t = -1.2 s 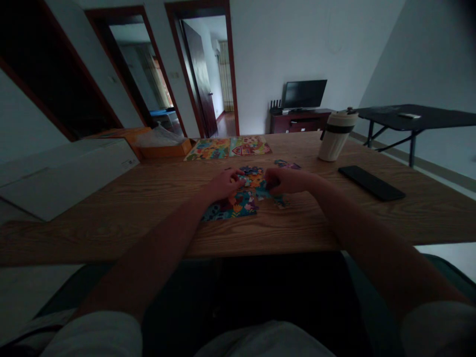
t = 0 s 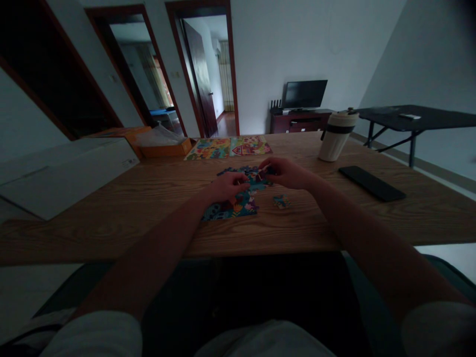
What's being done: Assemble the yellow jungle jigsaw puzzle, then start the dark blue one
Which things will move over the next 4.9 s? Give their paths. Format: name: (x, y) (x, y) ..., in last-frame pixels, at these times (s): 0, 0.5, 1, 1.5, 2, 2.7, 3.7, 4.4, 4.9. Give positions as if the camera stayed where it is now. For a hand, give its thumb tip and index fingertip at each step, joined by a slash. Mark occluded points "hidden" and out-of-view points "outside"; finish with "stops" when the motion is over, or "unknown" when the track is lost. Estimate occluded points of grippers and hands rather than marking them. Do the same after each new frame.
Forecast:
dark blue assembled puzzle section: (232, 206) (232, 206) (231, 210) (252, 216) (252, 215) (252, 220) (252, 208) stops
purple and blue puzzle piece: (263, 174) (271, 179) hidden hidden hidden hidden hidden hidden hidden
small teal puzzle piece: (280, 201) (280, 201) (273, 194) hidden hidden hidden hidden hidden hidden
orange patterned puzzle fragment: hidden hidden hidden hidden hidden (262, 206) (263, 181) (267, 171) (266, 165)
dark red puzzle fragment: hidden hidden hidden hidden hidden (243, 207) (243, 187) (239, 183) (234, 173)
left hand: (250, 186)/(247, 189) (232, 172)/(230, 167) (221, 211)/(216, 203) (242, 211)/(237, 204) (246, 210)/(242, 201) (244, 221)/(242, 201) (247, 197)/(248, 185) (247, 189)/(250, 180) (244, 177)/(243, 169)
right hand: (262, 178)/(259, 172) (271, 183)/(272, 177) (274, 201)/(284, 194) (266, 209)/(266, 197) (266, 223)/(264, 208) (264, 221)/(265, 209) (262, 190)/(262, 188) (261, 174)/(267, 175) (260, 168)/(261, 168)

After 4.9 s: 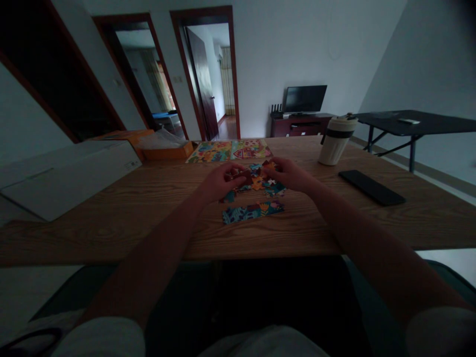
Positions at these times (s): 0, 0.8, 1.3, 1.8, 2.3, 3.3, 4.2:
dark blue assembled puzzle section: (251, 211) (251, 211) (251, 212) (251, 209) (249, 207) (236, 193) (243, 194)
dark red puzzle fragment: (235, 176) (228, 182) hidden hidden hidden hidden hidden
teal and orange puzzle edge fragment: (272, 207) (272, 207) (269, 208) (267, 207) (267, 203) (276, 162) (261, 179)
left hand: (245, 180)/(244, 172) (236, 171)/(236, 173) (243, 222)/(243, 206) (241, 220)/(242, 208) (241, 218)/(240, 203) (243, 184)/(240, 180) (250, 186)/(254, 182)
right hand: (261, 171)/(262, 171) (267, 175)/(269, 172) (268, 217)/(263, 204) (270, 216)/(264, 203) (267, 209)/(266, 200) (274, 163)/(272, 160) (254, 186)/(253, 182)

